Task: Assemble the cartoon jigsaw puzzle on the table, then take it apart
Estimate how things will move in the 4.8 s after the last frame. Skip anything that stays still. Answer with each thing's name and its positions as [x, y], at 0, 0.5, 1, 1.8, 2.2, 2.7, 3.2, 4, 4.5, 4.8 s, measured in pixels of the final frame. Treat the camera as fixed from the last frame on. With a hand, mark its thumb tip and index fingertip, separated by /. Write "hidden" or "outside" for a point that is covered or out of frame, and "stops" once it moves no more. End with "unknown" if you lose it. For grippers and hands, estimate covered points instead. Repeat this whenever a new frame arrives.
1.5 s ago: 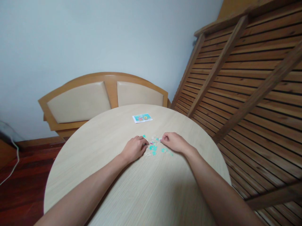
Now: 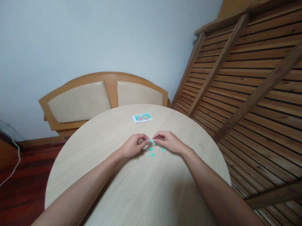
pile of small jigsaw pieces: [151, 146] [152, 146] [151, 147] [147, 150] [146, 150] [145, 149] [143, 150] [144, 150] [145, 150] [146, 152]
left hand: [149, 141]/[149, 144] [145, 150]/[149, 146] [145, 146]/[146, 135] [140, 143]/[143, 142] [136, 156]/[140, 146] [138, 140]/[139, 140] [140, 152]/[144, 143] [138, 141]/[140, 139] [136, 153]/[140, 147] [146, 151]/[145, 147]
right hand: [154, 141]/[152, 141] [161, 145]/[159, 143] [148, 155]/[145, 141] [159, 145]/[157, 138] [154, 153]/[150, 146] [154, 140]/[150, 139] [144, 156]/[143, 142] [152, 140]/[149, 138] [154, 144]/[148, 142] [150, 144]/[147, 143]

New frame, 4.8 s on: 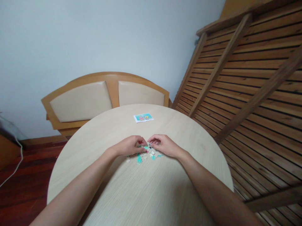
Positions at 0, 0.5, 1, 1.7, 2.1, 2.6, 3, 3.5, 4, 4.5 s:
pile of small jigsaw pieces: [147, 152] [146, 152] [145, 151] [144, 152] [134, 152] [114, 137] [116, 138] [117, 140] [114, 137] [116, 136]
left hand: [146, 152]/[146, 147] [142, 152]/[147, 149] [136, 152]/[138, 145] [128, 157]/[133, 147] [129, 151]/[130, 147] [111, 132]/[112, 131] unknown
right hand: [151, 144]/[148, 143] [153, 153]/[150, 148] [156, 143]/[152, 142] [156, 172]/[157, 139] [127, 164]/[136, 140] [109, 142]/[114, 133] [131, 133]/[131, 128] [116, 155]/[129, 138] [110, 143]/[119, 126] [146, 140]/[147, 132]

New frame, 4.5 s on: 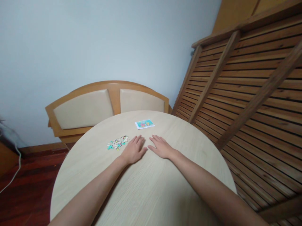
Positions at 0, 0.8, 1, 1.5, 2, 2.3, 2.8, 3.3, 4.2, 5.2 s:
pile of small jigsaw pieces: [118, 143] [118, 143] [118, 143] [118, 143] [119, 142] [120, 143] [125, 144] [147, 155] [151, 156] [143, 154]
left hand: [146, 148]/[144, 139] [149, 152]/[147, 143] [148, 153]/[147, 143] [148, 153]/[147, 143] [127, 139]/[121, 136] [130, 139]/[124, 135] [135, 142]/[132, 137] [155, 162]/[157, 150] [152, 157]/[152, 158] [136, 147]/[138, 148]

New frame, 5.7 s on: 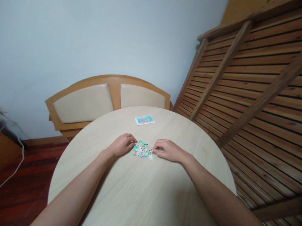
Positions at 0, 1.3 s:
left hand: [135, 143]/[137, 144] [140, 146]/[142, 147]
right hand: [155, 151]/[154, 153] [153, 146]/[153, 146]

